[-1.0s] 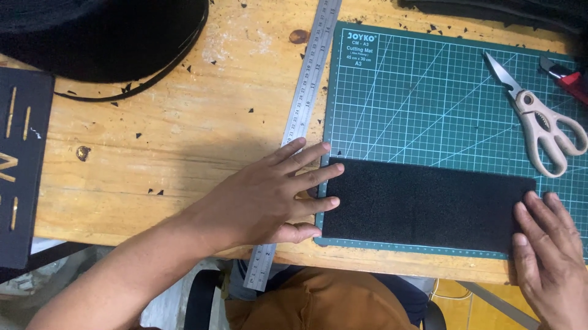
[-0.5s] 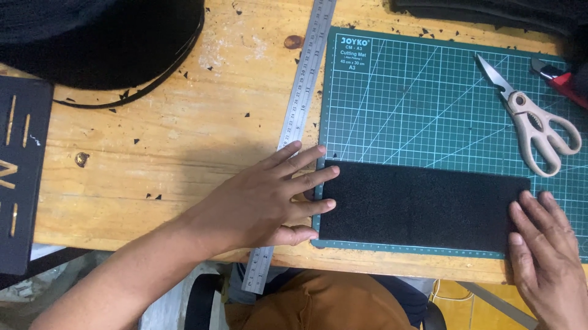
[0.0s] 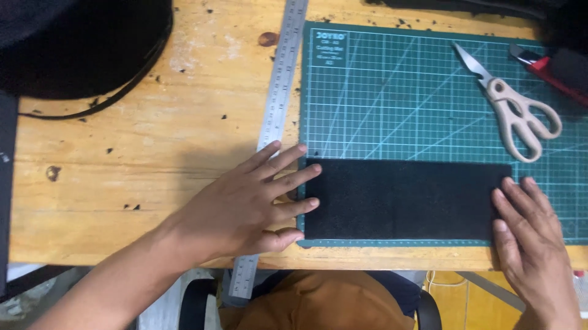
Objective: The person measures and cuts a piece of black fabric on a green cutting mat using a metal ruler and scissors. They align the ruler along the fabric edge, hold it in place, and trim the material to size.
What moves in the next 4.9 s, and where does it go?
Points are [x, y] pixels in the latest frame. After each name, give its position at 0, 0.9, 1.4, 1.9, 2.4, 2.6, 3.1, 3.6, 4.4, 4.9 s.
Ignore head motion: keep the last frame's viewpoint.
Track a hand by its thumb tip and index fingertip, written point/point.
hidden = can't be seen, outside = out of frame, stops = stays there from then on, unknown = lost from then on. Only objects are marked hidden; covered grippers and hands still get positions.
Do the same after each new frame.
left hand: [299, 237]/[316, 205] [319, 236]/[320, 205] [313, 237]/[320, 204] [312, 239]/[322, 205] [314, 240]/[329, 204] [315, 240]/[326, 204] [316, 239]/[323, 205] [321, 236]/[322, 204] [325, 232]/[320, 203] [327, 233]/[325, 198]
right hand: [499, 225]/[496, 195] [499, 226]/[499, 192] [501, 225]/[500, 193] [477, 237]/[500, 194] [472, 221]/[500, 194] [482, 217]/[502, 193] stops

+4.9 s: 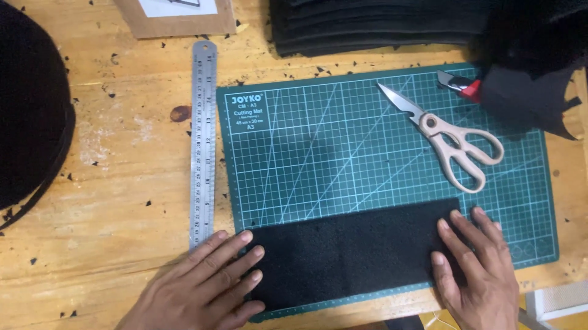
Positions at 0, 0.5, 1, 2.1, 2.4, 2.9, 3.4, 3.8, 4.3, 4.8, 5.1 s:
metal ruler: [201, 209] [201, 209] [201, 209] [201, 209] [201, 209] [201, 209] [200, 215] [190, 220] [166, 225] [153, 221] [151, 240]
left hand: [268, 309]/[262, 273] [266, 313]/[259, 278] [266, 314]/[264, 282] [265, 313]/[259, 282] [267, 317]/[262, 284] [259, 302]/[262, 280] [217, 198]/[179, 194] [204, 207]/[172, 201] [177, 211]/[151, 201] [169, 186]/[145, 182] [175, 204]/[155, 207]
right hand: [437, 254]/[442, 226] [435, 256]/[440, 227] [433, 256]/[439, 225] [440, 265]/[414, 230] [390, 272]/[412, 231] stops

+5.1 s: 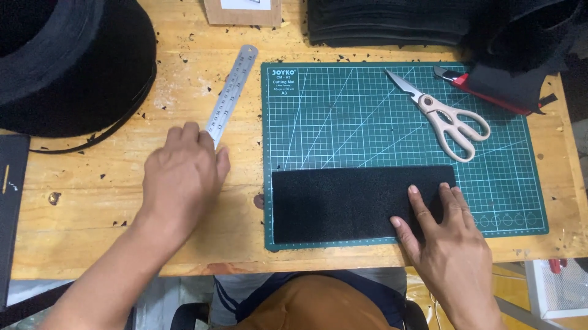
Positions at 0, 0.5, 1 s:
metal ruler: [196, 176] [189, 204] [186, 206]
left hand: [221, 146]/[202, 151] [241, 237]/[192, 177] [162, 290]/[157, 232]

